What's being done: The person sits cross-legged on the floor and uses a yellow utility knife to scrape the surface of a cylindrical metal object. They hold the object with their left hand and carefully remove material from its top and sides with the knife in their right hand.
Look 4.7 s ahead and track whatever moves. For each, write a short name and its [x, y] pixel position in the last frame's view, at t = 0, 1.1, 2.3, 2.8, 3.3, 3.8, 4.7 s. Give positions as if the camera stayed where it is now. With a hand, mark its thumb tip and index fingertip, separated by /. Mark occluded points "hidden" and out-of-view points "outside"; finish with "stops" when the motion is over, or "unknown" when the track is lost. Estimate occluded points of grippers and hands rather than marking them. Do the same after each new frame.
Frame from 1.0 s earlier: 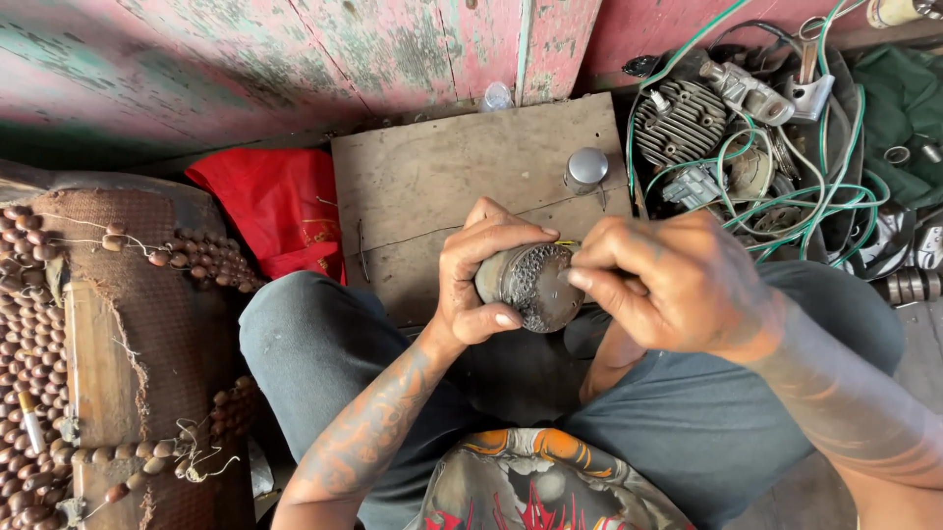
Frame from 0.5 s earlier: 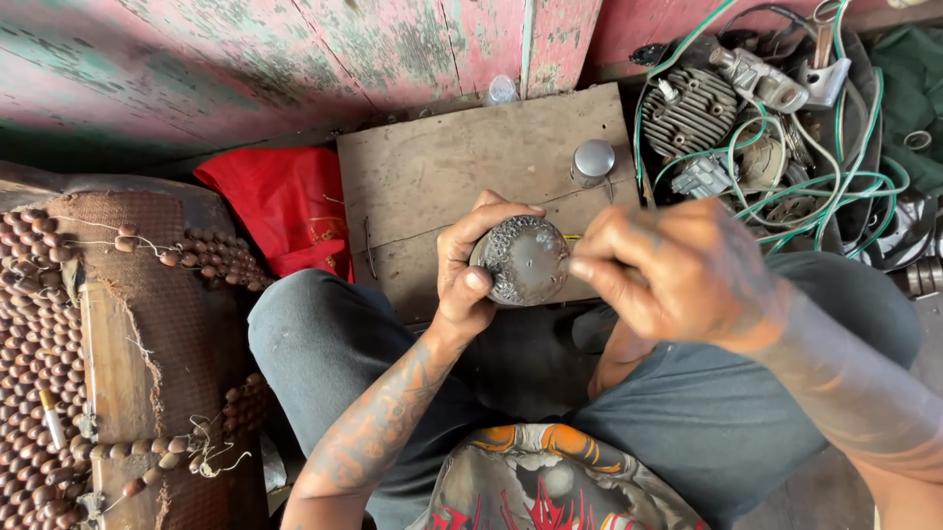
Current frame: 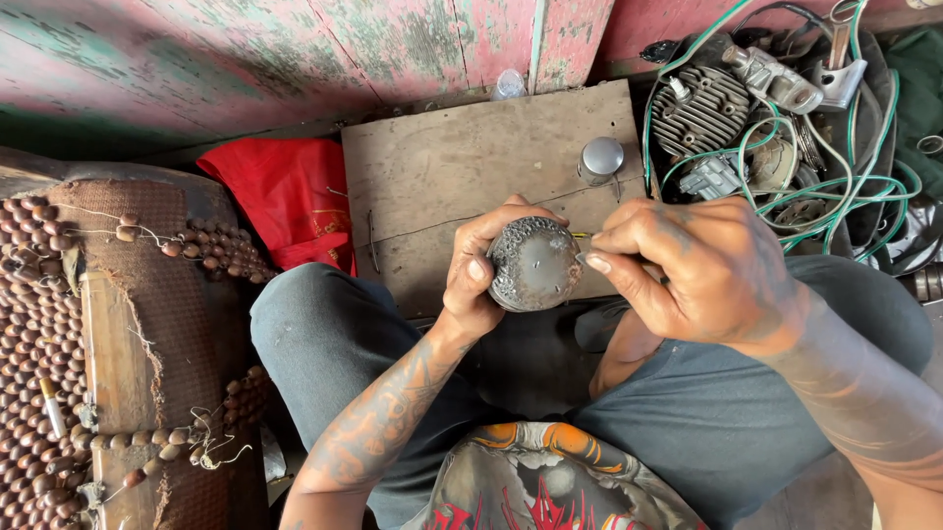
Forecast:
dark pitted metal piston: [532, 265] [544, 277] [547, 281] [551, 273] [556, 271] [546, 278] [552, 283]
yellow utility knife: [634, 265] [636, 282] [647, 278] [649, 278] [648, 273] [643, 275] [640, 283]
left hand: [483, 265]/[559, 227] [493, 239]/[571, 249] [498, 253]/[577, 249] [506, 253]/[575, 239] [511, 275]/[567, 233] [505, 291]/[559, 234] [510, 289]/[565, 241]
right hand: [597, 255]/[607, 242] [600, 278]/[612, 269] [606, 283]/[614, 269] [612, 273]/[620, 260] [608, 272]/[614, 259] [611, 272]/[607, 264] [611, 285]/[609, 276]

